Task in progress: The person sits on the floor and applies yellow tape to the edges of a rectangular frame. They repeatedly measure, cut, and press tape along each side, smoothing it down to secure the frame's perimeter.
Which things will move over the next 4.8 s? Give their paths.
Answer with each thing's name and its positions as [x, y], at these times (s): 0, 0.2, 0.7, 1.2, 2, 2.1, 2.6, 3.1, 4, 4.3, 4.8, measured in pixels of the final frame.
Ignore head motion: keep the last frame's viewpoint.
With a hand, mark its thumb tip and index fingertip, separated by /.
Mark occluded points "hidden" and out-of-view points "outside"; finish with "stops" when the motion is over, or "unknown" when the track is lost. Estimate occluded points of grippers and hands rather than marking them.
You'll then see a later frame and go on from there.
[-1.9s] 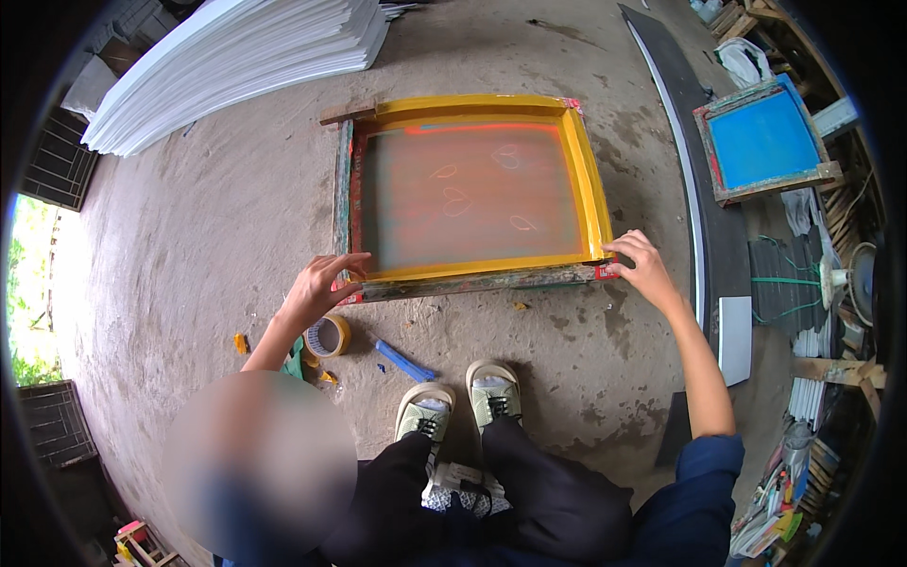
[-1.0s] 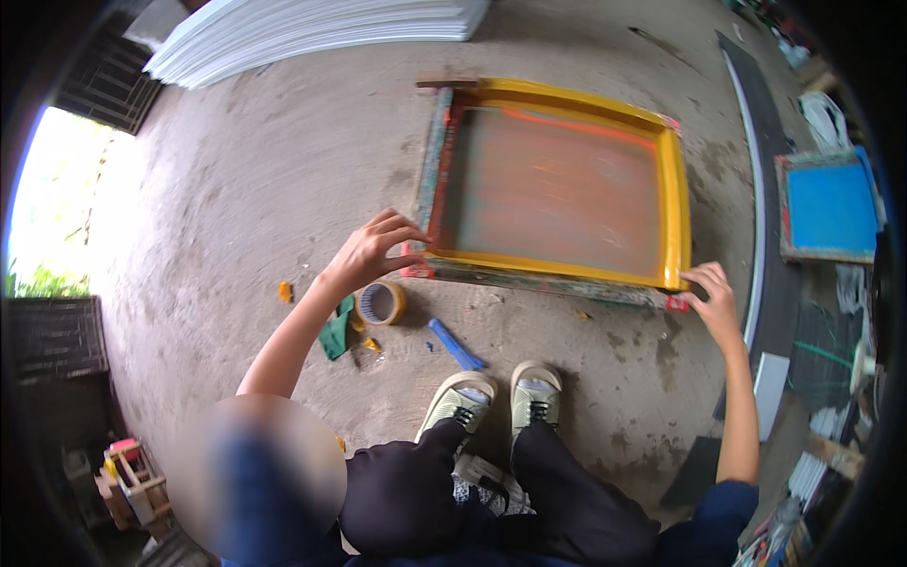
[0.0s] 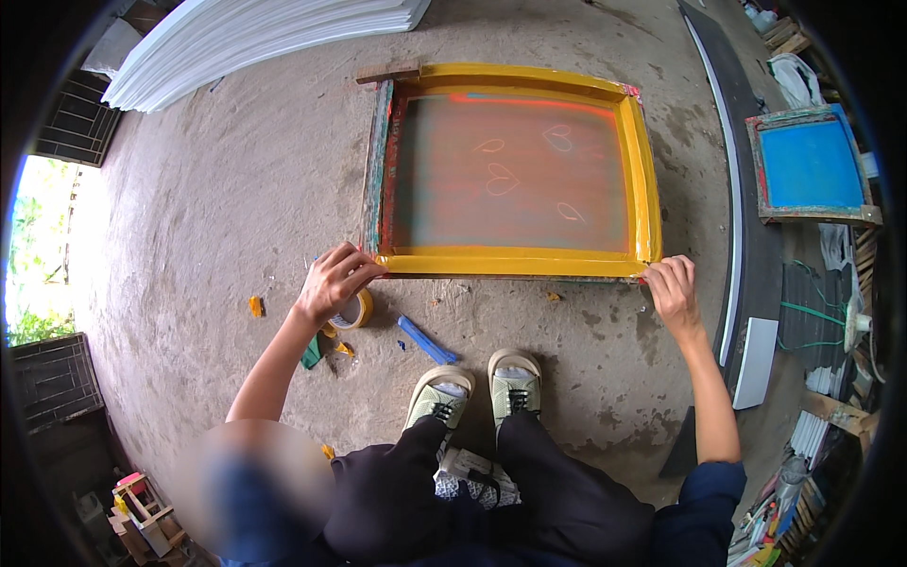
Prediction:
left hand: [373, 279]/[381, 269] [374, 280]/[382, 269] [369, 286]/[387, 267] [374, 300]/[391, 270] [370, 301]/[383, 271] [369, 303]/[380, 272] [372, 301]/[379, 270] [390, 299]/[381, 260] [417, 312]/[393, 266] [400, 311]/[392, 269] [402, 308]/[386, 265]
right hand: [651, 278]/[651, 271] [651, 279]/[650, 271] [650, 282]/[646, 270] [471, 288]/[468, 253] [608, 289]/[619, 260] [593, 282]/[610, 256] [619, 281]/[624, 254] [655, 279]/[670, 260] [451, 289]/[454, 252] [425, 297]/[406, 264] [534, 300]/[526, 270]

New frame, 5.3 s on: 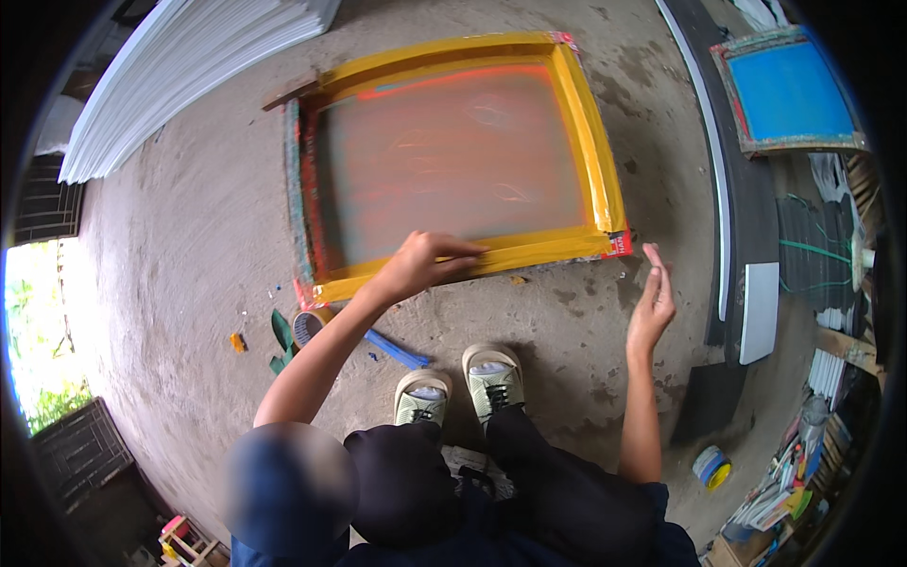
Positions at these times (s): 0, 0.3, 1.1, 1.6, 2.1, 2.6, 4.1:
strip of yellow tape: [493, 252] [471, 259] [460, 257] [458, 253] [446, 262] [464, 260] hidden
left hand: [473, 265]/[481, 250] [586, 259]/[575, 233] [519, 334]/[516, 268] [507, 335]/[547, 293] [542, 291]/[551, 222] [561, 311]/[605, 247] [350, 242]/[337, 199]
right hand: [657, 269]/[649, 247] [625, 256]/[634, 232] [625, 248]/[634, 225] [622, 245]/[632, 223] [624, 250]/[634, 227] [622, 251]/[633, 227] [582, 227]/[585, 213]

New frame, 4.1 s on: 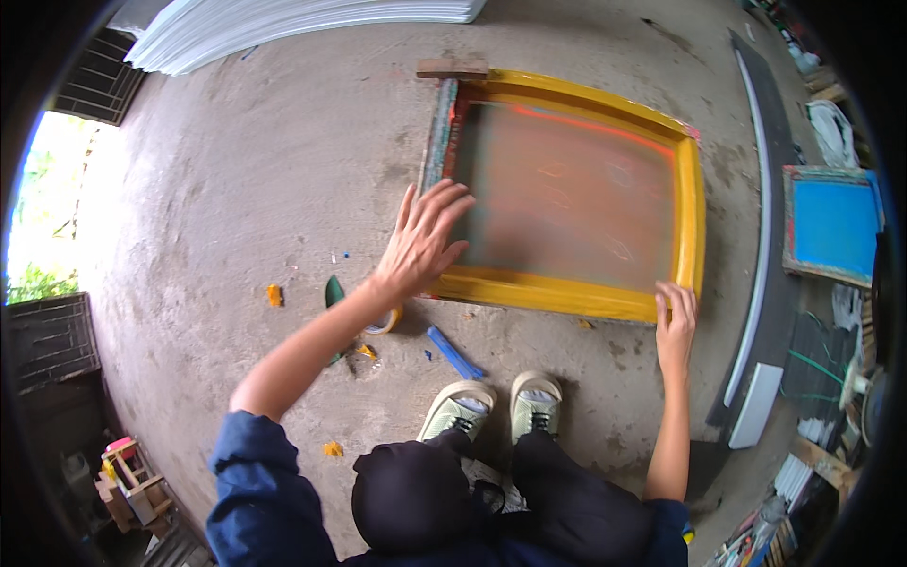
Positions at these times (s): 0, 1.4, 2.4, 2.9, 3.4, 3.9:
screen-printing frame with yellow taped edges: [567, 196] [564, 195] hidden [598, 199] [559, 201] [559, 202]
left hand: [462, 244]/[470, 199] [443, 240]/[421, 255] [660, 137]/[345, 39] [455, 266]/[444, 209] [458, 260]/[435, 210] [466, 174]/[430, 145]
right hand: [659, 297]/[663, 285] [581, 261]/[587, 254] [785, 295]/[810, 277] [658, 317]/[671, 286] [644, 294]/[676, 264] [647, 283]/[670, 254]

